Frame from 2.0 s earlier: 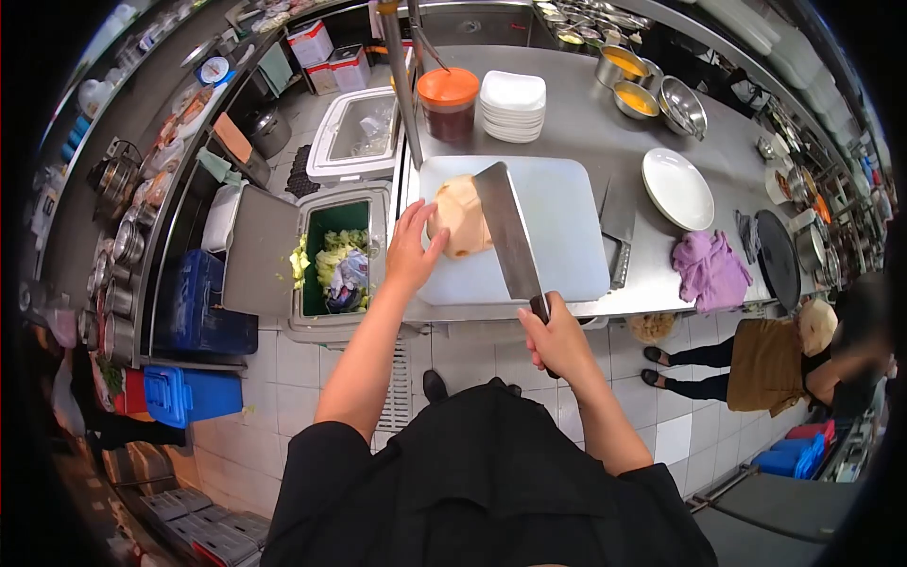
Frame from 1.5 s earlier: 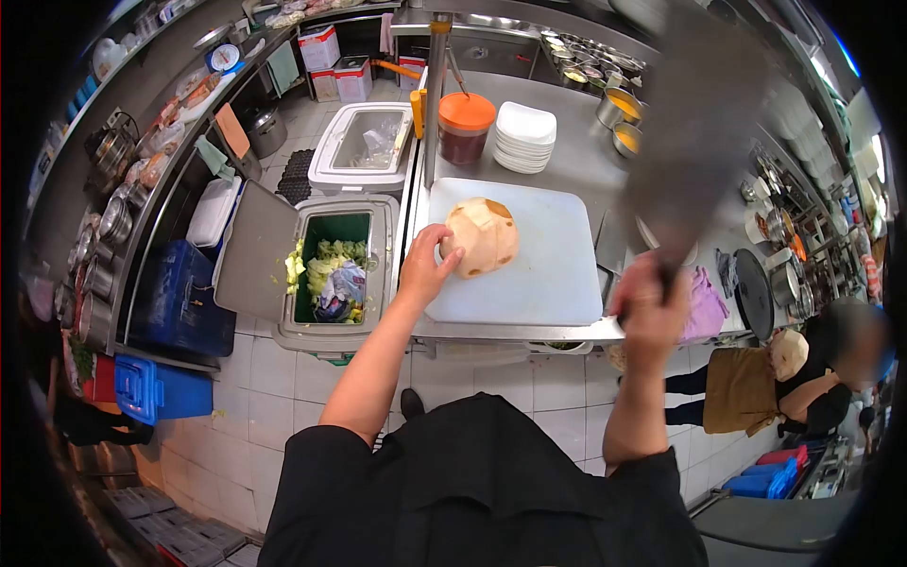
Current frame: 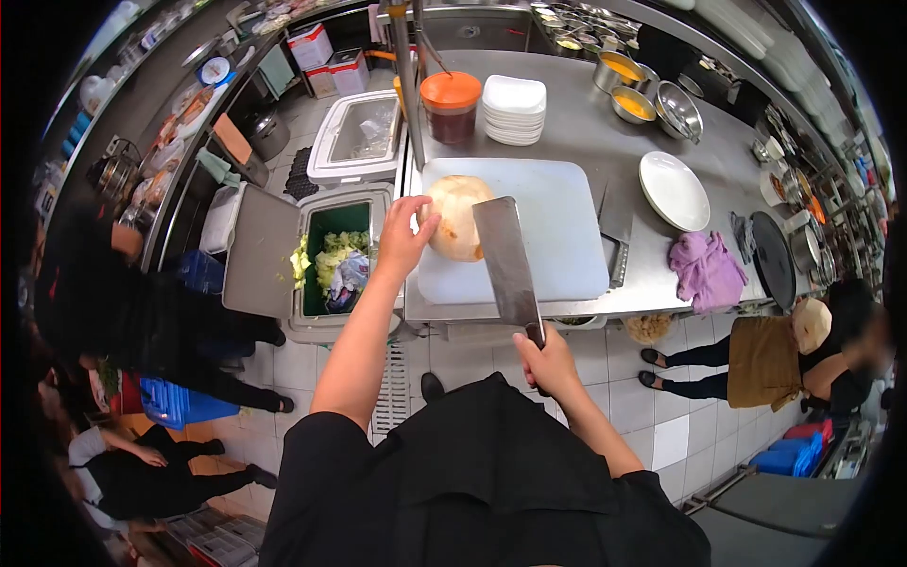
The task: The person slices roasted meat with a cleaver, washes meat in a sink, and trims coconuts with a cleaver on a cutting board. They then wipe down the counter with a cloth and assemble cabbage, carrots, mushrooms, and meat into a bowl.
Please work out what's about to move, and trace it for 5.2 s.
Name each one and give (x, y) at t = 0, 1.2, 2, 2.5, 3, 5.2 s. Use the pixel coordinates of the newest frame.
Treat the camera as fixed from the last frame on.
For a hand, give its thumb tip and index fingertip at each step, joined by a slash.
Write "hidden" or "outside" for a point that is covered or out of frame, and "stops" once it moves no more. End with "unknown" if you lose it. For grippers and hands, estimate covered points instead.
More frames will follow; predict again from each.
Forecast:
cleaver with dark handle: (512, 275) (486, 223) (564, 304) (520, 245) (503, 216) (526, 257)
peeled young coconut: (458, 217) (455, 182) (490, 233) (481, 236) (469, 192) (486, 221)
left hand: (438, 215)/(427, 198) (470, 171)/(443, 150) (475, 242)/(462, 213) (473, 241)/(461, 212) (481, 175)/(452, 155) (474, 221)/(464, 195)
right hand: (517, 331)/(526, 339) (462, 257)/(470, 268) (577, 372)/(586, 378) (552, 287)/(551, 296) (486, 263)/(492, 274) (529, 306)/(534, 311)

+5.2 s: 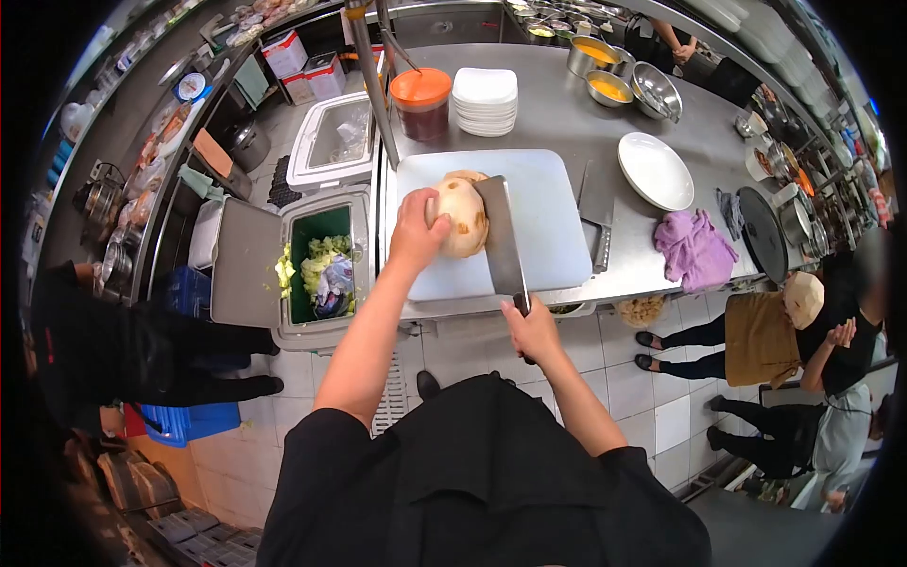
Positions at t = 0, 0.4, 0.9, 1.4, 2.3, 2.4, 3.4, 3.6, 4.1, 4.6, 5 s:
cleaver with dark handle: (505, 248) (553, 200) (527, 204) stops
peeled young coconut: (458, 215) (464, 211) (459, 225) (450, 243) (468, 247) (480, 244) (676, 377) (681, 389) (699, 363) (695, 359) (724, 351)
peeled young coconut: (804, 299) (804, 299) (804, 299) (804, 299) (804, 299) (804, 299) (804, 299) (732, 288) (678, 304) (556, 276) (475, 258)
left hand: (445, 216)/(434, 191) (436, 211)/(426, 184) (452, 255)/(450, 219) (439, 224)/(415, 211) (434, 229)/(428, 215) (447, 209)/(447, 198) (712, 238)/(712, 259) (706, 222)/(728, 263) (659, 237)/(690, 272) (519, 237)/(556, 244) (432, 235)/(473, 231)
right hand: (507, 298)/(513, 303) (553, 261)/(565, 267) (526, 233)/(541, 213) (458, 221)/(467, 187) (482, 216)/(499, 192) (506, 213)/(519, 199) (722, 402)/(711, 366) (728, 409)/(718, 372) (734, 392)/(718, 363) (731, 378)/(723, 348) (726, 361)/(715, 332)

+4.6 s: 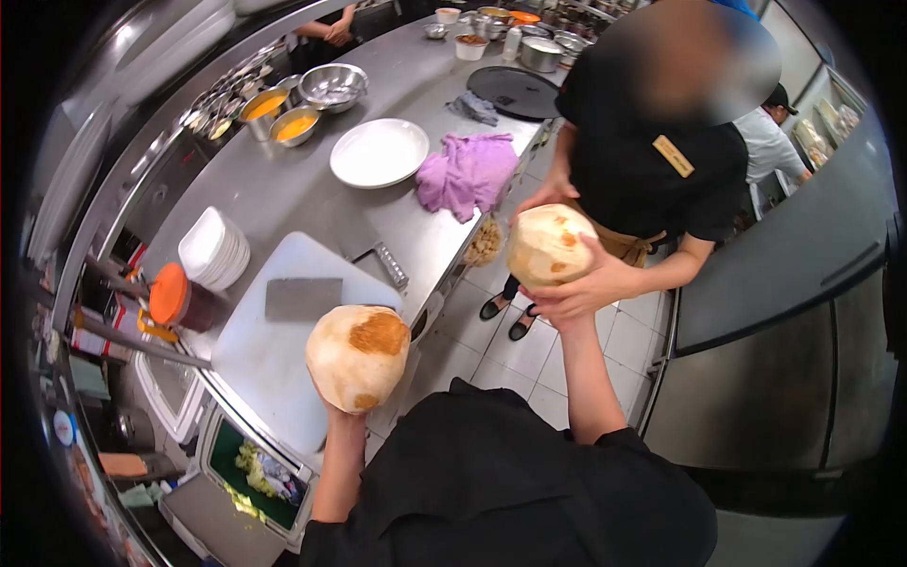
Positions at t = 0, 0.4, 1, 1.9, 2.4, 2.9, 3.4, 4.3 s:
cleaver with dark handle: (312, 301) (312, 301) (312, 301) (304, 297) (278, 310) (253, 295) (273, 339) (269, 311)
peeled young coconut: (551, 247) (573, 213) (517, 84) stops
peeled young coconut: (357, 357) (302, 403) (273, 403) (266, 361) (260, 355) (262, 362) (262, 362) (235, 333)
left hand: (312, 352)/(341, 323) (268, 412)/(286, 378) (213, 405)/(228, 372) (267, 377)/(234, 386) (272, 381)/(228, 372) (257, 396)/(224, 395) (236, 461)/(238, 457) (213, 326)/(202, 329)
right hand: (584, 250)/(552, 236) (564, 245)/(533, 232) (294, 382)/(292, 342) (345, 321)/(340, 301) (321, 337)/(326, 323) (298, 340)/(306, 326) (301, 371)/(312, 356) (278, 348)/(289, 355)

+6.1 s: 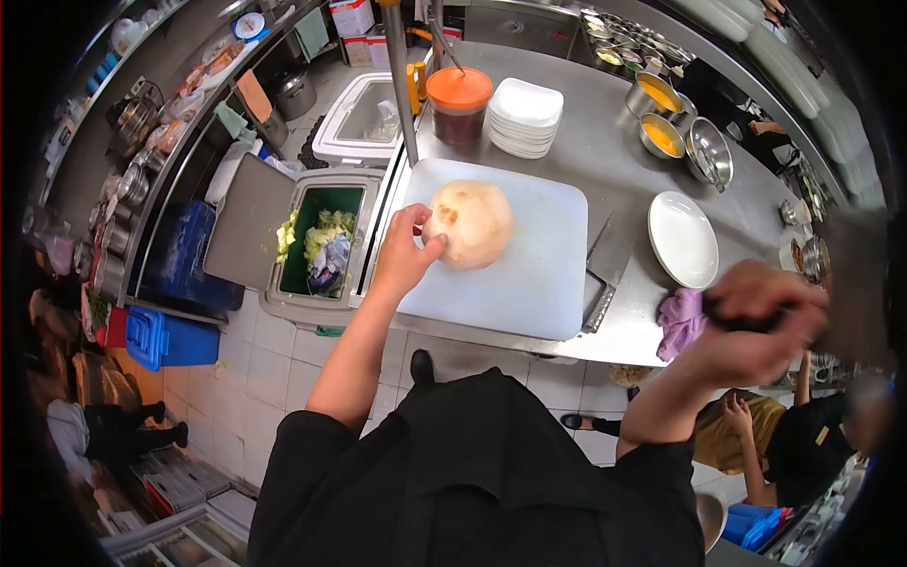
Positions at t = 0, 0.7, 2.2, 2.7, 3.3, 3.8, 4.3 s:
cleaver with dark handle: (850, 291) (492, 217) (788, 272) (484, 244) (504, 258) (528, 326) (532, 350)
peeled young coconut: (469, 224) (458, 187) (454, 230) (440, 234) (458, 211) (458, 250) (456, 271)
left hand: (442, 236)/(426, 210) (472, 164)/(447, 149) (429, 236)/(419, 213) (434, 232)/(424, 207) (457, 205)/(443, 177) (437, 280)/(424, 247) (438, 307)/(422, 276)
right hand: (817, 316)/(768, 298) (468, 255)/(470, 267) (718, 332)/(700, 323) (482, 291)/(491, 302) (493, 306)/(496, 319) (540, 388)/(546, 388) (554, 402)/(569, 405)

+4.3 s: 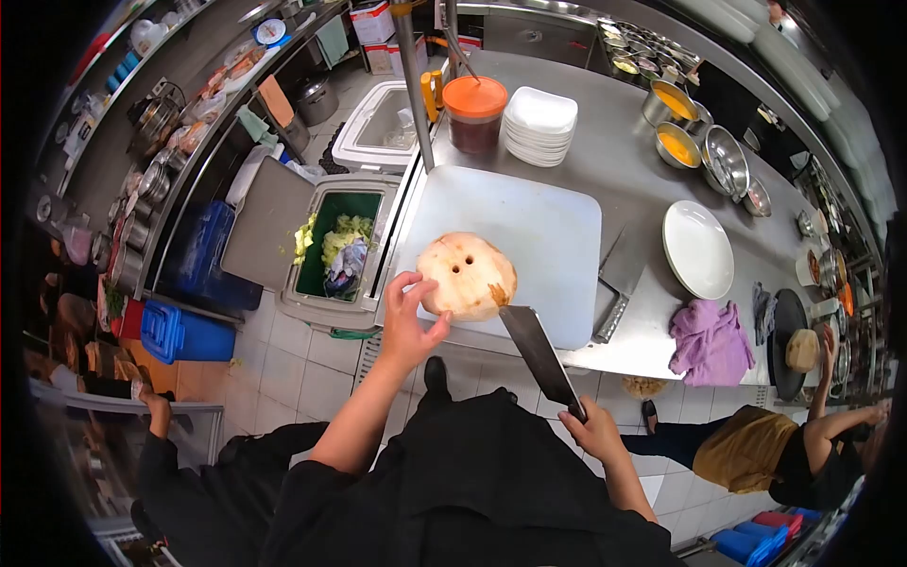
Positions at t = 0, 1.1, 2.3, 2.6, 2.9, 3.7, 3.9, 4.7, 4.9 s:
cleaver with dark handle: (540, 357) (847, 435) (545, 242) (518, 223) (517, 227) (534, 234) (520, 218) (389, 141) (412, 129)
peeled young coconut: (466, 276) (494, 239) (487, 233) (487, 234) (482, 241) (690, 402) (706, 406) (819, 327) (819, 327)
left hand: (446, 311)/(431, 279) (442, 269)/(423, 244) (443, 242)/(410, 218) (436, 217)/(413, 204) (442, 194)/(431, 193) (556, 294)/(569, 293) (542, 266)/(554, 259) (390, 124)/(386, 121) (420, 141)/(410, 132)
right hand: (560, 411)/(576, 414) (761, 404)/(697, 352) (558, 285)/(576, 284) (515, 238)/(540, 221) (462, 224)/(498, 200) (698, 424)/(688, 390) (701, 428)/(698, 398) (575, 441)/(558, 439) (561, 458)/(544, 456)

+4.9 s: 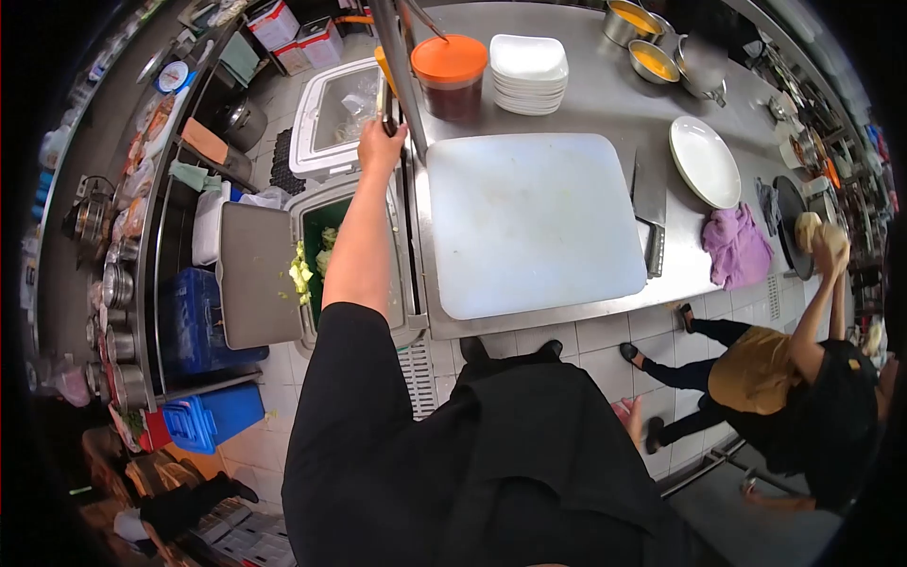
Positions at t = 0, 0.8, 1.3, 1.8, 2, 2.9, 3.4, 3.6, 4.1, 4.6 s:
purple cloth: (735, 247) (735, 247) (735, 247) (735, 247) (742, 244) (763, 246) (761, 232) (767, 233) (782, 234) (782, 234)
gray rag: (767, 204) (767, 204) (767, 204) (767, 204) (767, 204) (767, 204) (767, 204) (767, 204) (765, 211) (767, 241)
left hand: (405, 124)/(387, 118) (457, 223)/(455, 240) (716, 343)/(711, 336) (772, 326)/(768, 318) (768, 288)/(774, 273) (787, 232)/(780, 220) (771, 267)/(766, 253) (775, 259)/(769, 246) (783, 227)/(782, 212) (780, 252)/(781, 245)
right hand: (642, 394)/(623, 396) (634, 392)/(622, 397) (621, 441)/(609, 446) (686, 436)/(681, 436) (697, 423)/(691, 425) (731, 379)/(727, 381) (688, 412)/(686, 414) (704, 402)/(702, 404) (689, 404)/(685, 407) (718, 385)/(713, 389)

